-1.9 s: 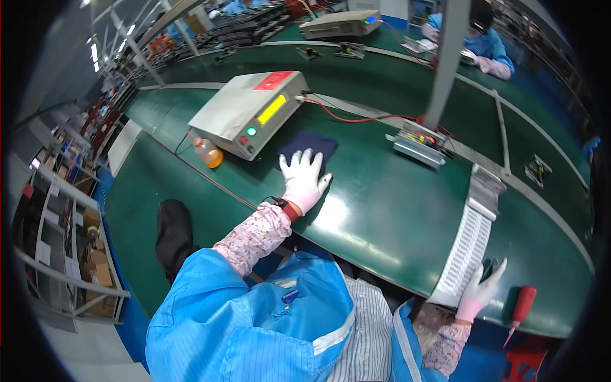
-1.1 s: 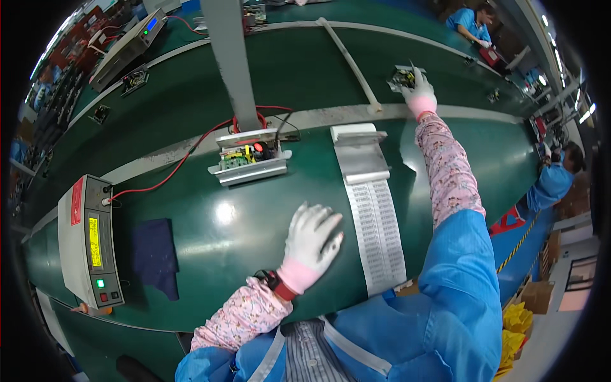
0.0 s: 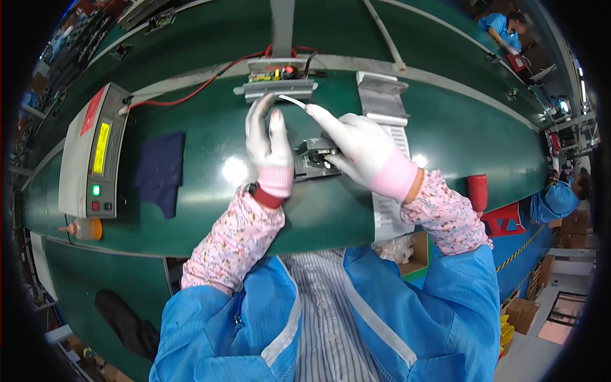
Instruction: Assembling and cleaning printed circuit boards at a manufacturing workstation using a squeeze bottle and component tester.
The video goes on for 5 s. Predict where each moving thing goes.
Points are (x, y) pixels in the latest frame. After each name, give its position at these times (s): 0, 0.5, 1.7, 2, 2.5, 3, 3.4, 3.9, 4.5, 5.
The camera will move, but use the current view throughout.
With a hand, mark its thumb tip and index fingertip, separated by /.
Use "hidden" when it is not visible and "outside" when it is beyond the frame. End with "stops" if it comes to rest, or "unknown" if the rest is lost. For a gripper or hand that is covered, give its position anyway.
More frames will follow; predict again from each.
circuit board in aluminium tray: (316, 159) (326, 163) (324, 163) (326, 161) (340, 138) (329, 141) (327, 140) (324, 143) stops
red squeeze bottle: (477, 192) (477, 192) (477, 192) (477, 192) (477, 192) (477, 191) (492, 169) (399, 190) (393, 185) (396, 176)
small white barcode label: (292, 100) (327, 143) (327, 144) (333, 144) (335, 133) (338, 122) (340, 113) (349, 121) stops
left hand: (281, 116)/(274, 97) (308, 137)/(314, 133) (318, 144)/(314, 138) (309, 138)/(307, 129) (321, 150)/(316, 131) (325, 169)/(325, 147) (329, 173)/(325, 145) (328, 172)/(328, 151) stops
right hand: (338, 149)/(317, 98) (346, 139)/(347, 137) (339, 150)/(342, 130) (371, 158)/(370, 132) (360, 145)/(363, 125) (471, 188)/(490, 184) (494, 170)/(483, 160) (367, 201)/(412, 157) (360, 194)/(406, 157) (377, 190)/(409, 151)

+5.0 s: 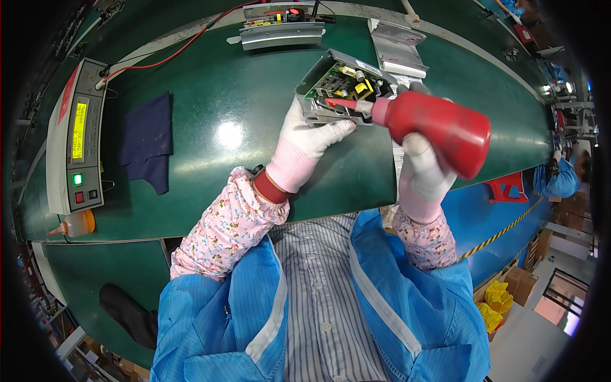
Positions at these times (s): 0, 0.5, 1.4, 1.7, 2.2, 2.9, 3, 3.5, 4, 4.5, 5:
circuit board in aluminium tray: (345, 89) (340, 84) (340, 84) (341, 81) (338, 104) (338, 108) (338, 105) (336, 113) (323, 134) (333, 147) (336, 148)
red squeeze bottle: (437, 130) (480, 160) (453, 148) (458, 144) (522, 161) (490, 158) (486, 164) (489, 137) (474, 120) (475, 123) (475, 109)
left hand: (348, 125)/(346, 98) (336, 108)/(338, 88) (336, 109)/(338, 89) (329, 109)/(333, 83) (338, 149)/(331, 70) (327, 155)/(328, 98) (329, 154)/(335, 99) (310, 112)/(343, 99) (297, 88)/(340, 104) (321, 102)/(350, 126) (324, 105)/(344, 121)
right hand: (412, 145)/(444, 103) (474, 170)/(484, 130) (420, 151)/(446, 128) (443, 150)/(455, 122) (526, 181)/(514, 127) (456, 151)/(492, 129) (451, 154)/(493, 136) (468, 127)/(485, 117) (461, 133)/(466, 105) (451, 137)/(462, 110) (469, 109)/(471, 97)

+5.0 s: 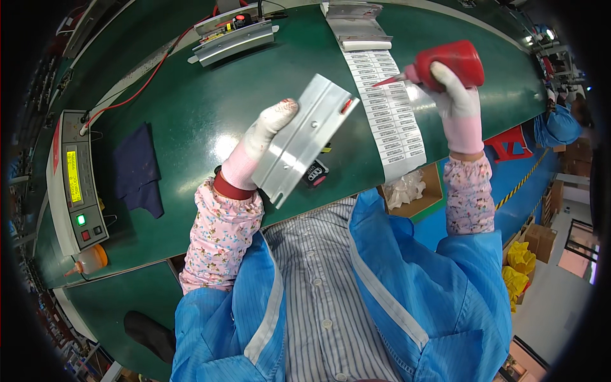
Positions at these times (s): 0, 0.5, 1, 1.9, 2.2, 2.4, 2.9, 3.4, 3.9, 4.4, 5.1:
circuit board in aluminium tray: (305, 140) (304, 122) (304, 130) (304, 130) (304, 130) (304, 130) (306, 129) (272, 93) (269, 93) (251, 48) (236, 35)
circuit board in aluminium tray: (234, 38) (234, 38) (238, 31) (160, 3) outside (146, 0) stops
red squeeze bottle: (446, 67) (485, 115) (487, 121) stops
black test cable with plug: (260, 11) (260, 11) (260, 11) (315, 43) (319, 44) (311, 42) (309, 41) (323, 60) (298, 62) (268, 5) (268, 5)
left hand: (285, 101)/(312, 111) (290, 101)/(283, 97) (242, 41)/(220, 24) (182, 21)/(168, 7) (199, 23)/(190, 14) (182, 16)/(176, 5) (288, 143)/(289, 125) (285, 118)/(278, 110) (284, 117)/(278, 109) (252, 66)/(248, 57) (83, 214)/(65, 222)
right hand: (441, 69)/(441, 56) (481, 120)/(489, 115) (326, 33)/(325, 31) (307, 61)/(309, 59) (311, 63)/(312, 61) (302, 62)/(304, 59) (300, 56)/(305, 57) (315, 75)/(322, 79) (296, 77)/(313, 78) (324, 68)/(322, 54) (332, 76)/(327, 63)

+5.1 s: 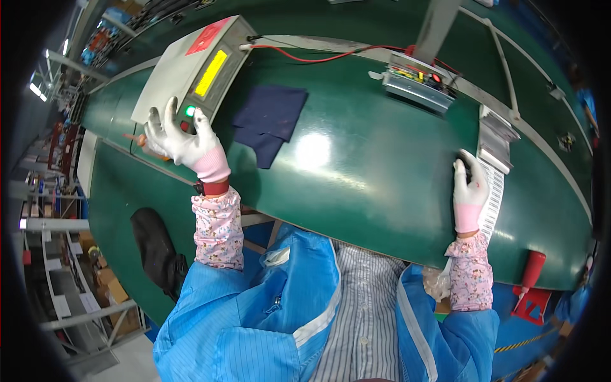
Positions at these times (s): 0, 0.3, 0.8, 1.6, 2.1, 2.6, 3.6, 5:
strip of white barcode labels: (491, 202) (491, 202) (491, 202) (480, 214) (479, 212) (478, 219) (477, 225) (477, 225)
small white barcode label: hidden hidden hidden hidden (480, 254) (514, 233) (520, 157) (563, 157)
left hand: (195, 109)/(174, 100) (188, 116)/(173, 104) (281, 125)/(275, 111) (478, 242)/(480, 246) (476, 238)/(479, 242) (456, 261)/(448, 253) (455, 260)/(461, 247) (457, 254)/(462, 246)
right hand: (458, 166)/(460, 153) (458, 163)/(460, 150) (485, 214)/(498, 196) (480, 268)/(492, 256) (483, 266)/(488, 257) (518, 245)/(518, 238) (509, 176)/(520, 167) (560, 172)/(569, 178)

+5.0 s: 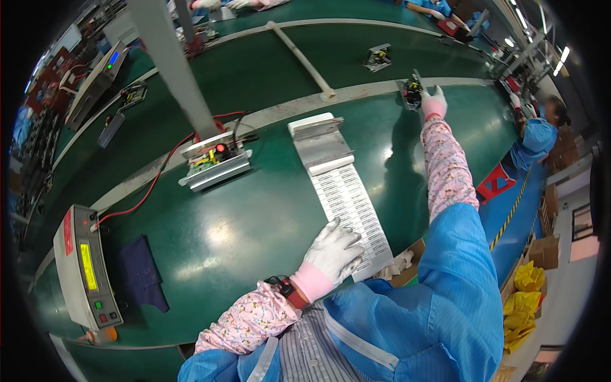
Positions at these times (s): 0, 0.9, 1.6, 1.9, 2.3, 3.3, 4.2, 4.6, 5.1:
circuit board in aluminium tray: (411, 93) (276, 221) (276, 225) (276, 223) (266, 228) (276, 211) (273, 206) (274, 209) (277, 211)
red squeeze bottle: (453, 195) (453, 195) (453, 195) (453, 195) (453, 195) (453, 195) (374, 221) (353, 236) (354, 232)
small white barcode label: (417, 75) (279, 180) (266, 213) (265, 212) (247, 223) hidden (282, 181) (283, 185) (287, 188)
left hand: (361, 259)/(362, 249) (247, 219)/(241, 204) (251, 219)/(252, 212) (257, 218)/(254, 211) (258, 218)/(254, 210) (278, 238)/(272, 215) (287, 239)/(272, 214) (287, 239)/(281, 219) (290, 241)/(279, 216)
right hand: (423, 90)/(435, 85) (302, 200)/(294, 173) (278, 201)/(281, 199) (280, 201)/(285, 197) (279, 228)/(266, 211) (338, 199)/(343, 158) (351, 242)/(360, 194) (321, 256)/(349, 211) (327, 253)/(347, 209)

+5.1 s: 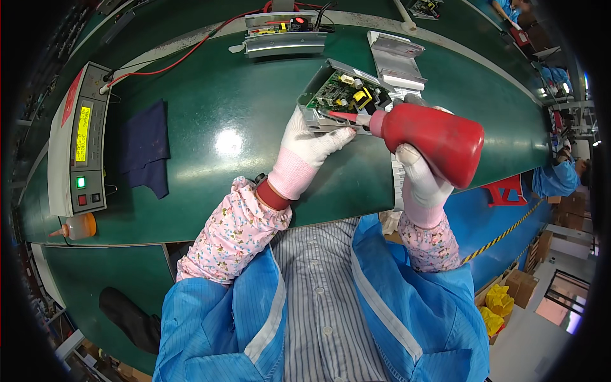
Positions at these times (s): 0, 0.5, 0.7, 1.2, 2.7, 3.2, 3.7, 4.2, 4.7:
circuit board in aluminium tray: (345, 96) (336, 94) (339, 93) (339, 93) (339, 118) (336, 131) (325, 144) (337, 155) (352, 146)
red squeeze bottle: (431, 140) (463, 158) (448, 152) (446, 156) (484, 175) (494, 144) (472, 129) (475, 130) (493, 131)
left hand: (350, 134)/(343, 104) (332, 112)/(327, 93) (338, 114)/(331, 92) (336, 114)/(331, 93) (330, 163)/(337, 109) (308, 112)/(346, 105) (308, 97)/(345, 118) (331, 107)/(354, 133) (329, 115)/(351, 118)
right hand: (398, 152)/(433, 113) (447, 163)/(464, 130) (421, 162)/(450, 132) (423, 165)/(447, 139) (449, 164)/(492, 149) (490, 143)/(490, 127) (453, 143)/(462, 115) (453, 145)/(464, 118) (488, 127)/(482, 122)

